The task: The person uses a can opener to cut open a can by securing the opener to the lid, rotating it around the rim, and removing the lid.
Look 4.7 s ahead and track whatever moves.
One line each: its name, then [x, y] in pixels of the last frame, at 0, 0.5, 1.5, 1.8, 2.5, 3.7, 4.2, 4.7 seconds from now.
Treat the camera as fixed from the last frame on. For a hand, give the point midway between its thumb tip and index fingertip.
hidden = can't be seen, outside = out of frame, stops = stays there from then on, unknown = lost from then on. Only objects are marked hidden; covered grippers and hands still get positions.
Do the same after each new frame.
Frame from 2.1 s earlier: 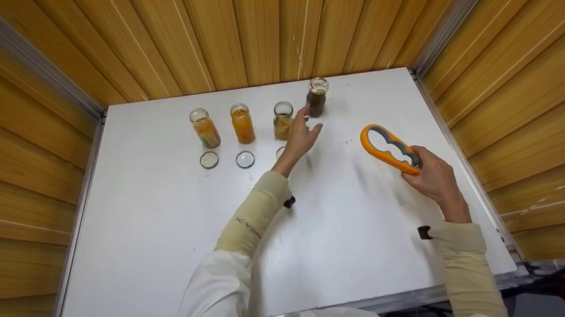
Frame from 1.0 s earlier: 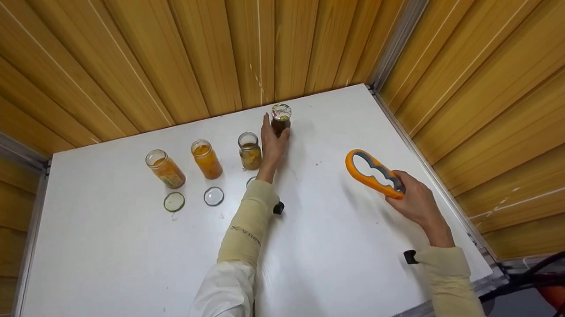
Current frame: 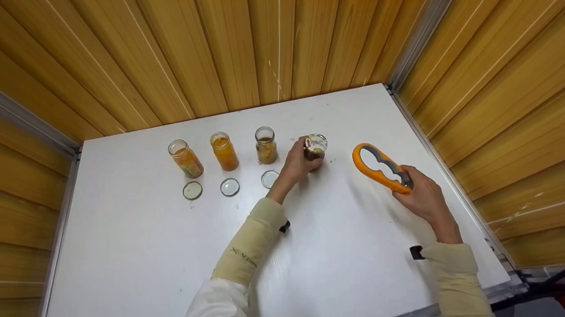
glass jar with dark brown contents: [313, 153] [299, 198] [272, 224] stops
white patterned metal jar lid: [316, 143] [302, 187] [272, 218] [273, 213] [273, 212] [275, 217] stops
orange and gray jar opener: [382, 168] [362, 169] [288, 194] [277, 202] [268, 212] stops
left hand: [320, 151] [309, 194] [281, 223] [284, 223] [283, 222] [285, 223] stops
right hand: [402, 182] [382, 183] [313, 201] [302, 205] [295, 209] [306, 225] [304, 227] [300, 216]

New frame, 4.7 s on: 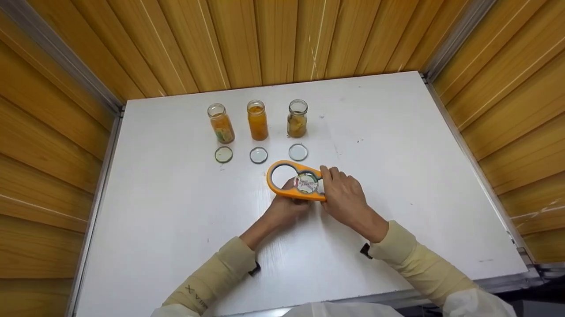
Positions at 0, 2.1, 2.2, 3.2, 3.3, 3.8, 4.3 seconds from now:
glass jar with dark brown contents: [303, 193] [306, 199] [306, 200] [312, 191] [315, 187] [330, 173] hidden
white patterned metal jar lid: [306, 183] [315, 191] [315, 192] [326, 182] [332, 179] [360, 166] hidden
orange and gray jar opener: [298, 181] [307, 199] [307, 200] [318, 186] [324, 181] [354, 164] hidden
left hand: [313, 194] [314, 202] [315, 202] [322, 204] [326, 204] [341, 182] unknown
right hand: [327, 185] [331, 180] [330, 180] [343, 177] [347, 175] [373, 170] unknown

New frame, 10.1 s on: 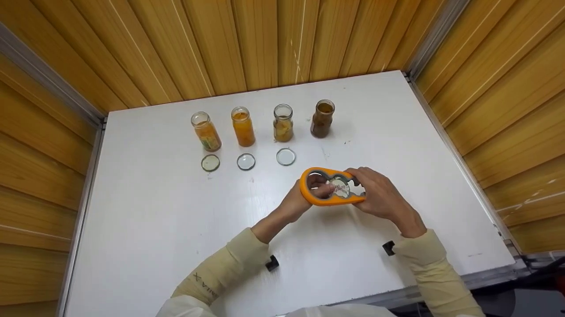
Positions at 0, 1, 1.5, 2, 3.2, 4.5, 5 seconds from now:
white patterned metal jar lid: [339, 188] [344, 187] [333, 190] [318, 169] [322, 139] [322, 145] [327, 150]
orange and gray jar opener: [333, 187] [337, 185] [348, 176] [362, 167] [386, 157] stops
left hand: [338, 186] [345, 183] [334, 188] [320, 167] [325, 143] [324, 150] [329, 157]
right hand: [351, 189] [355, 187] [367, 181] [382, 175] [405, 171] stops

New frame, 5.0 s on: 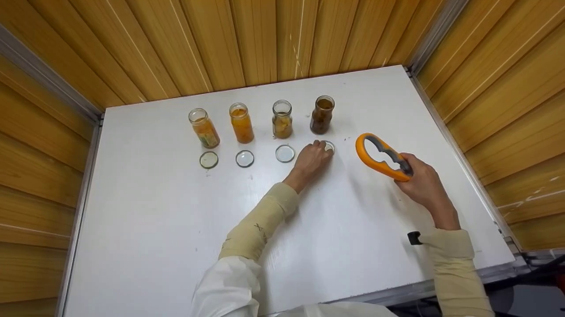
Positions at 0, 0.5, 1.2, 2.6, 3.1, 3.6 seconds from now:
orange and gray jar opener: [384, 158] [385, 158] [385, 156] [386, 140] [394, 133] hidden
left hand: [329, 154] [329, 156] [327, 160] [225, 169] [180, 178] unknown
right hand: [403, 171] [403, 171] [404, 170] [400, 155] [410, 150] unknown

